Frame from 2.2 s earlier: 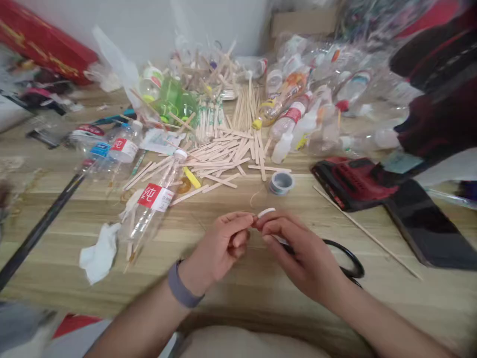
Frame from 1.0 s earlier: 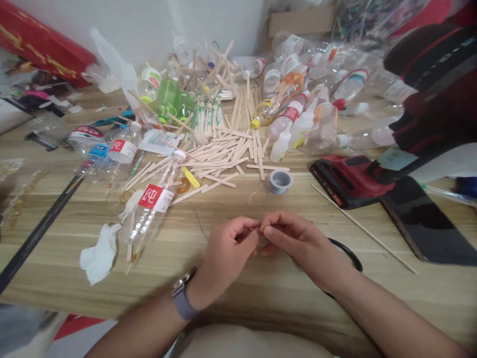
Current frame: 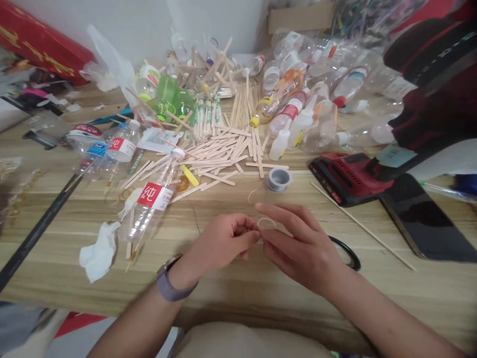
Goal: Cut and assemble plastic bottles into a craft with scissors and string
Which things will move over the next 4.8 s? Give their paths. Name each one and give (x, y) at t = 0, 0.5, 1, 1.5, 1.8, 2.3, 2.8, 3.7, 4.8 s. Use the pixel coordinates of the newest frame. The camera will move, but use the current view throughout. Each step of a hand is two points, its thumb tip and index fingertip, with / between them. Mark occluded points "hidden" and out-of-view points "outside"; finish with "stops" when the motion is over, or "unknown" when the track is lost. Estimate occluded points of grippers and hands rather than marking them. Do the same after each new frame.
white plastic ring: (266, 226) (264, 228) (262, 231) (263, 233) (263, 234) (263, 236) (262, 232) (255, 230) (261, 225)
left hand: (261, 232)/(260, 240) (256, 230)/(260, 233) (260, 237)/(260, 240) (262, 225)/(258, 230) (262, 225)/(257, 230) (263, 231)/(257, 234) (259, 225)/(255, 230) (251, 216)/(252, 222) (253, 212)/(251, 218)
right hand: (266, 236)/(261, 241) (268, 228)/(266, 238) (270, 229)/(266, 235) (267, 225)/(262, 226) (266, 228)/(262, 227) (271, 227)/(269, 234) (268, 226)/(265, 229) (269, 223)/(271, 235) (276, 217)/(280, 227)

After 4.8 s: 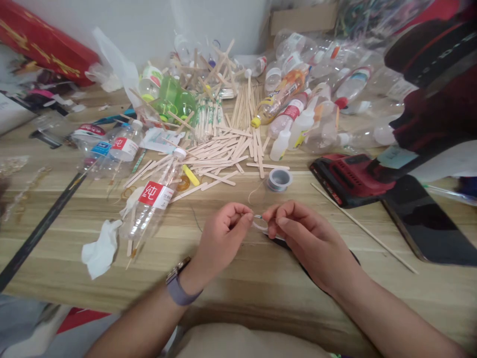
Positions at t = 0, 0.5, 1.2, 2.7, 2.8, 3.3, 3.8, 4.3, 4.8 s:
clear bottle with red label and stick propeller: (155, 198) (155, 198) (155, 198) (155, 198) (155, 198) (155, 198) (165, 199) (222, 227) (205, 226)
white plastic ring: (260, 225) (259, 216) (261, 221) hidden hidden hidden hidden (274, 211) (268, 206)
thin gray string: (197, 221) (195, 220) (195, 222) (193, 221) (192, 220) (208, 228) (227, 237) (251, 249) (255, 224)
left hand: (252, 212)/(250, 218) (248, 211)/(247, 214) (248, 217)/(248, 223) (254, 239)/(235, 255) (254, 239)/(236, 255) (184, 199)/(170, 170) (179, 205)/(174, 176) (219, 235)/(235, 187) (190, 260)/(225, 201)
right hand: (275, 216)/(278, 227) (272, 213)/(276, 226) (272, 215)/(278, 229) (253, 235)/(259, 255) (255, 236)/(261, 258) (270, 214)/(273, 232) (274, 209)/(273, 194) (266, 236)/(262, 253) (264, 219)/(257, 233)

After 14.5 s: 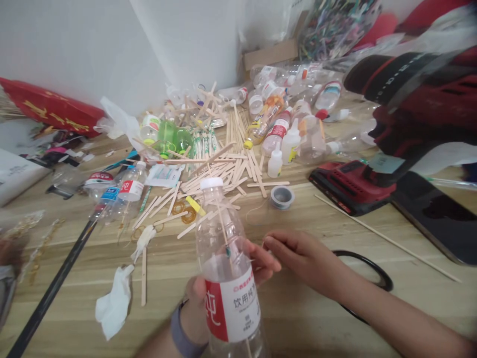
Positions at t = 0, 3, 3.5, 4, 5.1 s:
clear bottle with red label and stick propeller: (229, 288) (200, 252) (215, 237) (217, 239) (202, 235)
left hand: (199, 283)/(250, 250) (172, 240)/(214, 230) (191, 233)/(230, 222) (189, 249)/(252, 281) (183, 238)/(223, 228)

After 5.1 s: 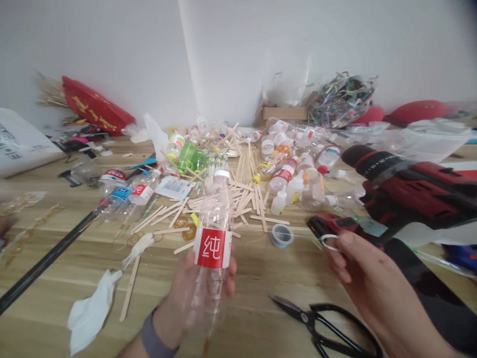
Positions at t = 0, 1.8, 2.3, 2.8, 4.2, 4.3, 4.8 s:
clear bottle with red label and stick propeller: (212, 252) (237, 276) (237, 288) (166, 248) (222, 273) (216, 270) (187, 270)
white plastic ring: (331, 242) (290, 275) (289, 287) (356, 251) (290, 265) (295, 262) (318, 248)
thin gray string: (298, 235) (275, 272) (271, 278) (264, 239) (262, 265) (262, 263) (258, 250)
left hand: (196, 250)/(231, 250) (209, 313)/(233, 269) (219, 294)/(241, 294) (152, 256)/(178, 251) (205, 274)/(233, 291) (200, 269)/(228, 283) (173, 268)/(200, 272)
right hand: (334, 231)/(341, 259) (297, 263)/(298, 296) (286, 286)/(290, 318) (358, 238)/(359, 275) (279, 273)/(284, 280) (284, 269)/(289, 277) (304, 249)/(306, 258)

